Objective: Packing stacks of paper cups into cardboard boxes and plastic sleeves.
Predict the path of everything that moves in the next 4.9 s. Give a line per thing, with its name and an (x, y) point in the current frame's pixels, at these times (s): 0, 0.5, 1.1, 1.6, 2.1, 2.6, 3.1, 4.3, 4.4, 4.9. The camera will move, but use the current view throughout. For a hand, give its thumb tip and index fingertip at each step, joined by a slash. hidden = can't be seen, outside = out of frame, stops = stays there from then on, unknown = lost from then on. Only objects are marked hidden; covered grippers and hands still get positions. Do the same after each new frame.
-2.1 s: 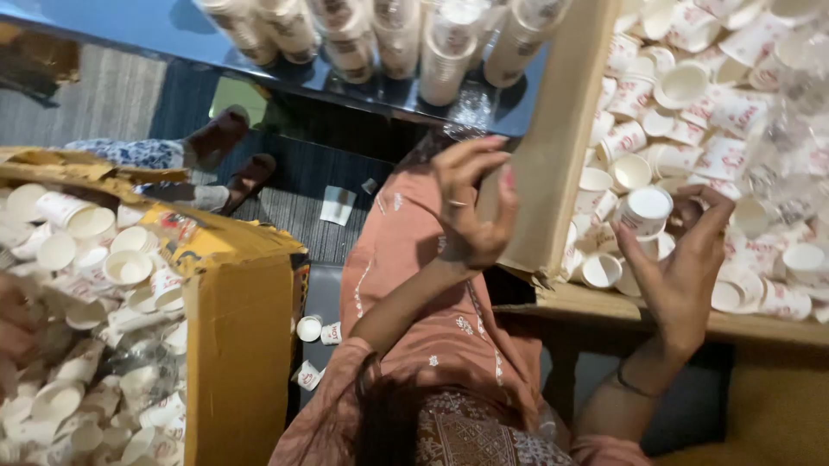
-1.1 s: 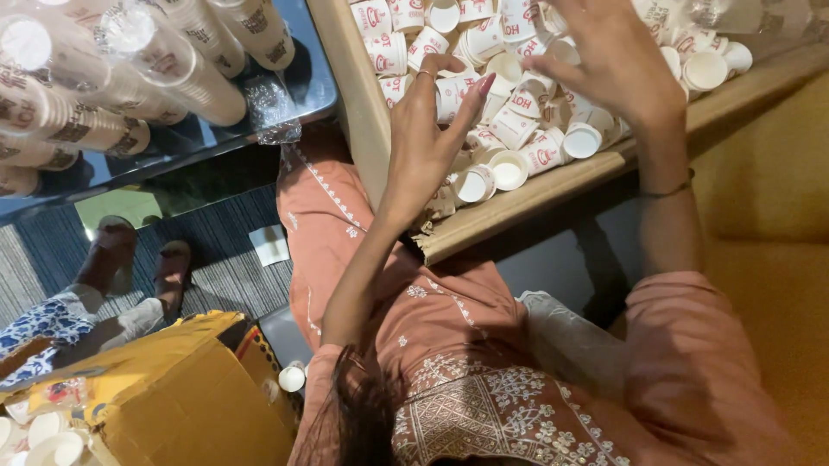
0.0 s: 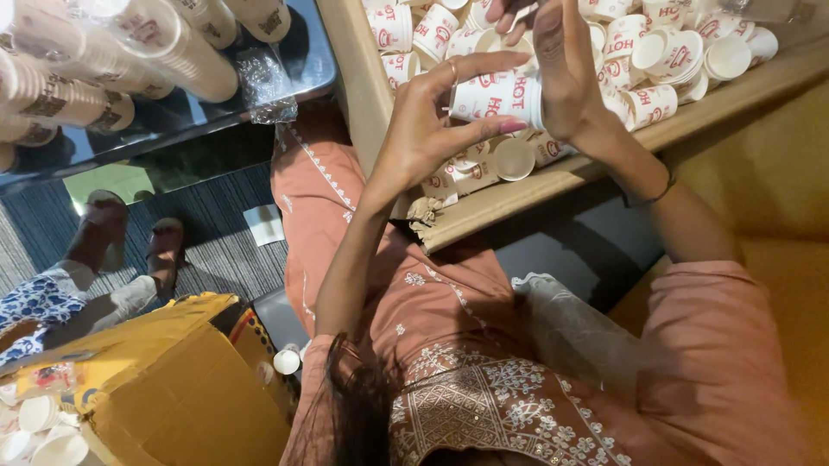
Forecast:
stack of white paper cups: (497, 100) (500, 113) (497, 116) (496, 123) (521, 126) (510, 135) (506, 130) (482, 127) (479, 121) (451, 94)
left hand: (511, 125)/(512, 59) (516, 134)/(519, 69) (510, 134)/(510, 79) (515, 152)/(526, 89) (525, 151)/(514, 81) (520, 149)/(508, 71) (520, 146)/(509, 82) (470, 104)/(514, 76) (462, 97)/(513, 74) (443, 83)/(443, 57)
right hand: (562, 24)/(515, 22) (551, 69)/(555, 9) (562, 125)/(558, 86) (552, 120)/(571, 60) (589, 89)/(581, 85) (600, 110)/(605, 118) (601, 106)/(599, 117) (703, 108)/(688, 125) (733, 100)/(711, 130) (484, 150)/(490, 81)

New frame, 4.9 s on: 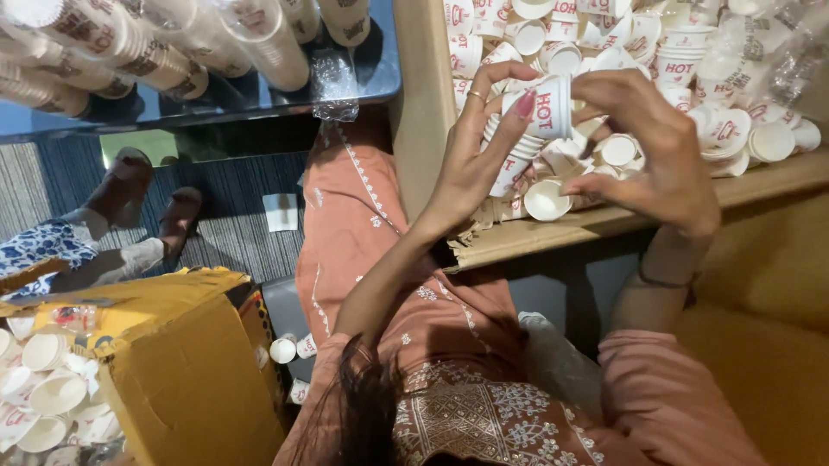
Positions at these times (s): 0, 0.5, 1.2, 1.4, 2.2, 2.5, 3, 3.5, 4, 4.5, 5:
stack of white paper cups: (528, 119) (526, 142) (555, 186) (551, 188) (542, 181) (541, 182) (564, 172) (556, 182) (555, 179) (547, 166) (555, 173)
left hand: (525, 107)/(528, 83) (561, 139)/(553, 91) (583, 224)/(576, 126) (576, 206)/(577, 146) (576, 204)/(571, 118) (574, 201)/(560, 158) (579, 200)/(580, 127) (570, 201)/(557, 150) (574, 209)/(582, 128) (574, 187)/(546, 101) (569, 214)/(568, 105)
right hand: (553, 178)/(571, 113) (576, 140)/(577, 110) (580, 174)/(572, 149) (675, 130)/(687, 122) (632, 161)/(633, 132) (705, 122)/(742, 111) (624, 167)/(594, 166) (772, 127)/(818, 123) (636, 75)/(641, 61) (615, 93)/(634, 45) (573, 162)/(583, 117)

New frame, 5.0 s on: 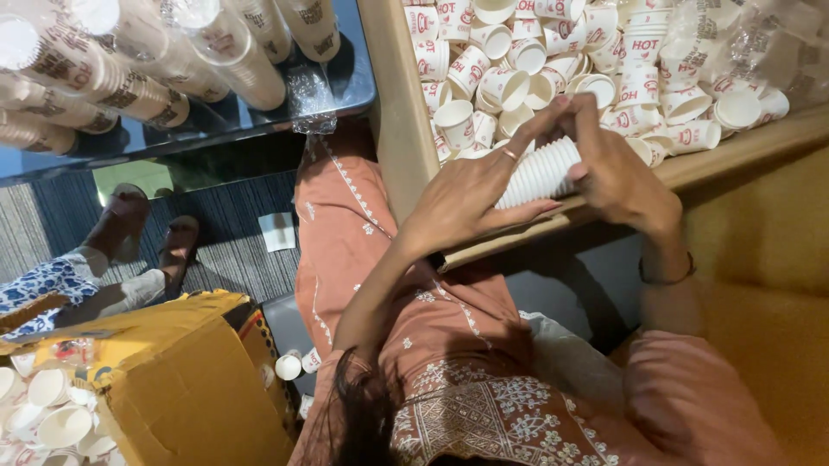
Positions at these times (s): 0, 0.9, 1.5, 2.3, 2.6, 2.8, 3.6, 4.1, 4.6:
stack of white paper cups: (535, 175) (536, 177) (535, 169) (539, 171) (539, 168) (532, 160) (511, 140) (534, 149) (525, 156)
left hand: (553, 213)/(540, 108) (551, 206)/(559, 128) (541, 201)/(561, 133) (539, 204)/(563, 138) (547, 195)/(554, 116) (543, 188)/(507, 106) (514, 169)/(480, 99) (530, 185)/(493, 114) (529, 186)/(491, 114)
right hand: (551, 162)/(558, 117) (595, 127)/(584, 101) (566, 131)/(570, 82) (539, 184)/(533, 114) (565, 113)/(595, 63) (633, 110)/(601, 116) (552, 147)/(563, 96) (588, 130)/(558, 72) (589, 113)/(612, 56)

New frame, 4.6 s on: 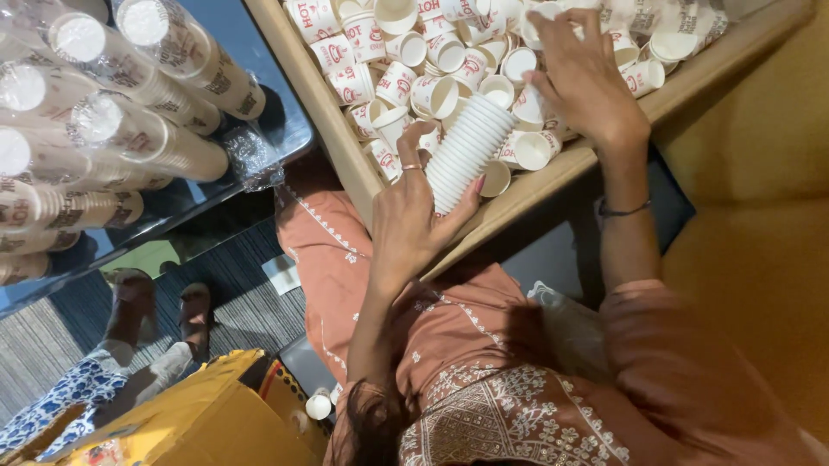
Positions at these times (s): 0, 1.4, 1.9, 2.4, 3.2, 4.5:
stack of white paper cups: (466, 153) (535, 205) (514, 246) (529, 212) (498, 222) (366, 303)
clear plastic sleeve: hidden hidden (578, 32) (334, 251) (294, 247) (289, 243)
left hand: (479, 181)/(422, 121) (488, 4)/(477, 22) (509, 34)/(501, 24) (281, 248)/(288, 239) (336, 291)/(310, 265) (299, 267)/(291, 263)
right hand: (528, 85)/(532, 25) (564, 202)/(503, 178) (518, 241)/(518, 229) (549, 180)/(488, 178) (526, 209)/(488, 179) (373, 326)/(354, 294)

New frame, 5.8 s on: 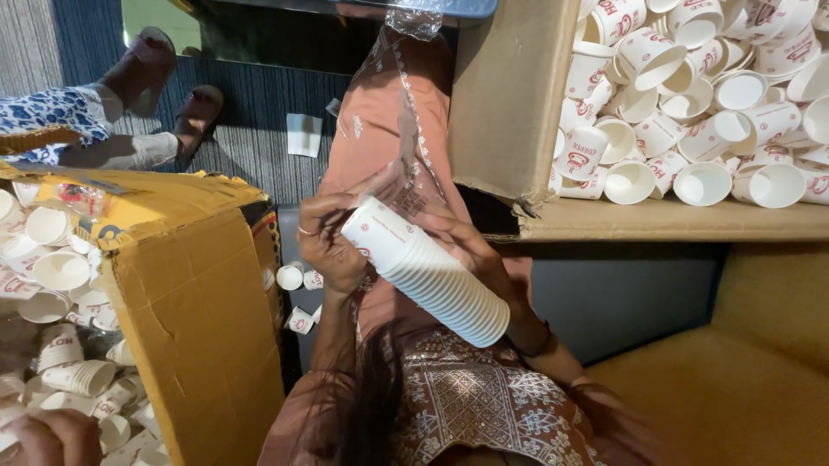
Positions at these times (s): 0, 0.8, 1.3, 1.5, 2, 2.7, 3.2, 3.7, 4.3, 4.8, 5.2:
stack of white paper cups: (425, 272) (432, 245) (412, 213) (409, 225) (414, 214) (353, 174) outside outside stops
clear plastic sleeve: (404, 181) (367, 141) (398, 193) (412, 227) (416, 219) (357, 183) outside outside stops
short stack of white paper cups: hidden hidden hidden hidden hidden hidden hidden hidden outside outside (668, 2)
left hand: (367, 213)/(351, 204) (372, 209)/(368, 196) (393, 256)/(385, 244) (408, 272)/(410, 261) (389, 216)/(396, 178) (369, 213)/(371, 179) outside outside (600, 26)/outside outside (690, 25)/outside
right hand: (431, 269)/(430, 222) (458, 241)/(441, 210) (420, 242)/(448, 200) (401, 228)/(429, 191) (411, 223)/(416, 201) (410, 255)/(430, 226) (592, 227)/(605, 221) (590, 12)/outside (636, 31)/outside outside (655, 97)/(658, 19)

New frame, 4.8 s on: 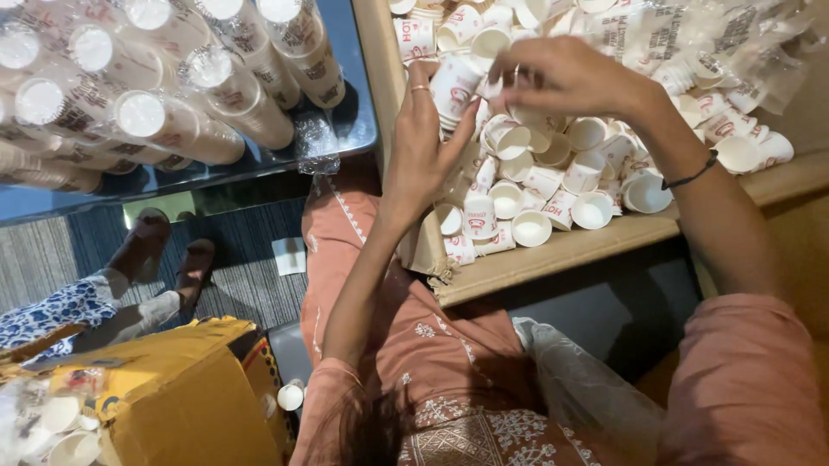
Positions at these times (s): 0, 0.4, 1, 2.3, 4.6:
short stack of white paper cups: (453, 93) (477, 111) (499, 128) (506, 172) (505, 130)
left hand: (477, 111)/(440, 59) (498, 120)/(462, 77) (516, 147)/(473, 105) (504, 192)/(493, 159) (522, 148)/(481, 97)
right hand: (502, 95)/(494, 77) (523, 157)/(499, 108) (498, 134)/(492, 72) (507, 175)/(497, 167) (533, 100)/(548, 89)

